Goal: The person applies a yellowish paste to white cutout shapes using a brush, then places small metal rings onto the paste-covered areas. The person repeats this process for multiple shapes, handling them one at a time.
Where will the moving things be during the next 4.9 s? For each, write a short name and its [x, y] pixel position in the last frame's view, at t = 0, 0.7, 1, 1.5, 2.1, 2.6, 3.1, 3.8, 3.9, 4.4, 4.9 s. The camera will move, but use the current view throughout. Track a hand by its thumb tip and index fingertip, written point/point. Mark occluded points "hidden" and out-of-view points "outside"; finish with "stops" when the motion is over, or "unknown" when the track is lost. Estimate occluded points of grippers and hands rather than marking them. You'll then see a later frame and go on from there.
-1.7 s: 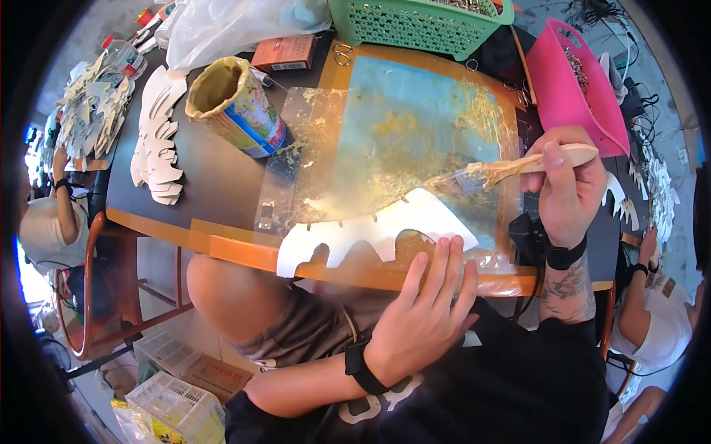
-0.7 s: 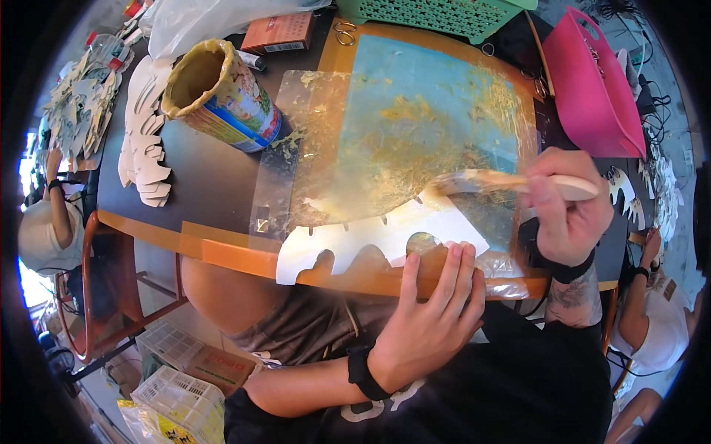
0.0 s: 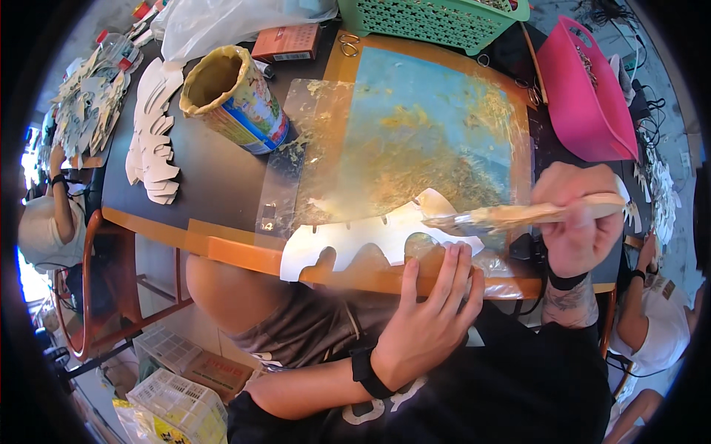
wooden-handled glue brush: [524, 214] [586, 162] [508, 200] [348, 256] [350, 250] [374, 264] [373, 253] [399, 237] [445, 234] [429, 242] [589, 180]
left hand: [466, 315]/[470, 276] [422, 344]/[425, 311] [380, 330]/[361, 289] [380, 340]/[365, 284] [381, 337]/[366, 279] [379, 335]/[363, 279] [372, 335]/[358, 281] [362, 328]/[352, 284] [361, 326]/[354, 284] [353, 322]/[349, 284] [356, 326]/[347, 274]
right hand: [562, 211]/[554, 199] [655, 213]/[632, 178] [591, 238]/[576, 188] [391, 242]/[402, 233] [394, 232]/[407, 228] [405, 247]/[414, 241] [410, 238]/[424, 235] [435, 217]/[444, 211] [485, 209]/[491, 204] [478, 222]/[484, 217] [646, 174]/[630, 155]

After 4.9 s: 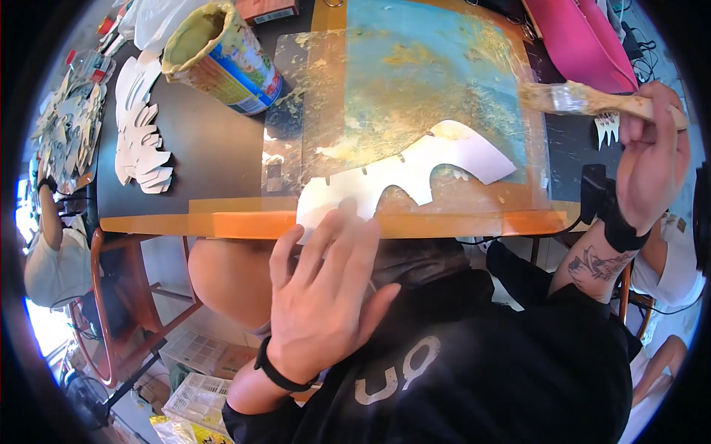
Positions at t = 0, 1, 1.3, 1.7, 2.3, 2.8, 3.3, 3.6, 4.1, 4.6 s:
wooden-handled glue brush: [602, 102] [584, 88] hidden outside outside stops
small metal ring: hidden hidden hidden hidden hidden hidden hidden [574, 28] [430, 128] [431, 129]
left hand: [386, 283]/[368, 226] [484, 267]/[487, 209] [447, 324]/[451, 292] [399, 335]/[402, 316] [323, 329]/[323, 327] [321, 384]/[312, 380] [332, 372]/[333, 363] [407, 318]/[405, 313] [471, 280]/[475, 257] [504, 270]/[491, 212]

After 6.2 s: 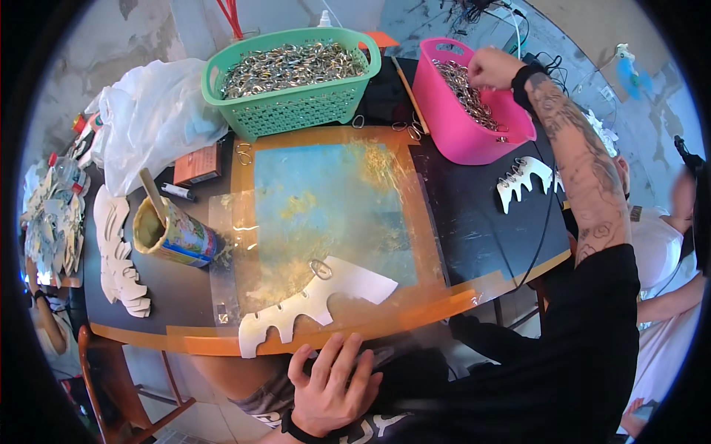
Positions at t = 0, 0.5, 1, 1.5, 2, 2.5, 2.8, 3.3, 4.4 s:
small metal ring: hidden hidden hidden [390, 237] [306, 295] stops
left hand: [369, 374]/[362, 355] [336, 325]/[318, 283] [340, 321]/[326, 279] [338, 332]/[312, 292] [359, 380]/[335, 356] [334, 393]/[313, 376] [334, 393]/[313, 375] [302, 390]/[302, 378] [306, 396]/[302, 385]
right hand: [475, 82]/[475, 82] [484, 63]/[485, 59] unknown

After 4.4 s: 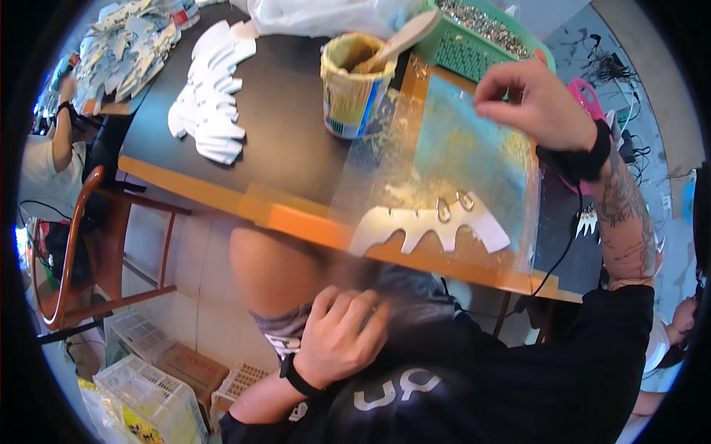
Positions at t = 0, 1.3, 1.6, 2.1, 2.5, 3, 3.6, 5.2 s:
small metal ring: hidden hidden hidden hidden hidden hidden [441, 151] [384, 211]
left hand: [371, 322]/[384, 307] [403, 313]/[402, 268] [399, 311]/[403, 267] [379, 314]/[394, 292] [361, 313]/[370, 300] [368, 314]/[377, 301] [395, 307]/[400, 282] [390, 310]/[394, 273]
right hand: [479, 112]/[477, 106] [452, 241]/[428, 220] [451, 241]/[427, 220] [517, 25]/[523, 22] [474, 34]/[479, 30] [480, 34]/[478, 30] [443, 142]/[444, 133] [453, 238]/[428, 209]

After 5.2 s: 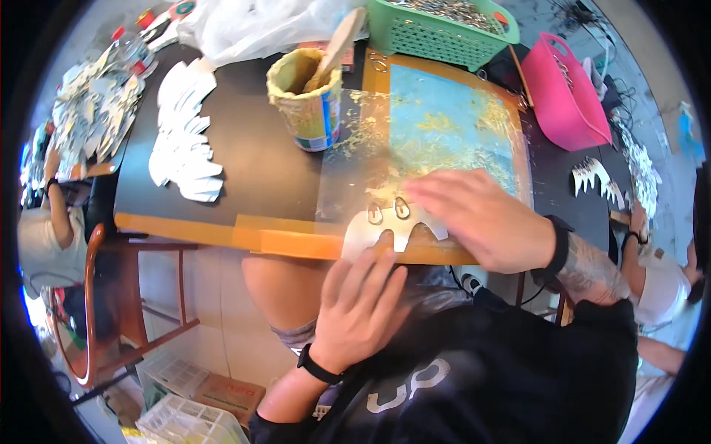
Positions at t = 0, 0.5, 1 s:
white arched cutout shape: [416, 216] [427, 214] [476, 214]
small metal ring: hidden [422, 205] [448, 203]
small metal ring: [402, 208] [396, 212] [424, 210]
small metal ring: [375, 213] [370, 217] [398, 215]
left hand: [401, 306]/[398, 271] [344, 273]/[332, 258] [339, 274]/[330, 257]
right hand: [450, 227]/[419, 203] [502, 229]/[511, 215] [510, 215]/[512, 208]

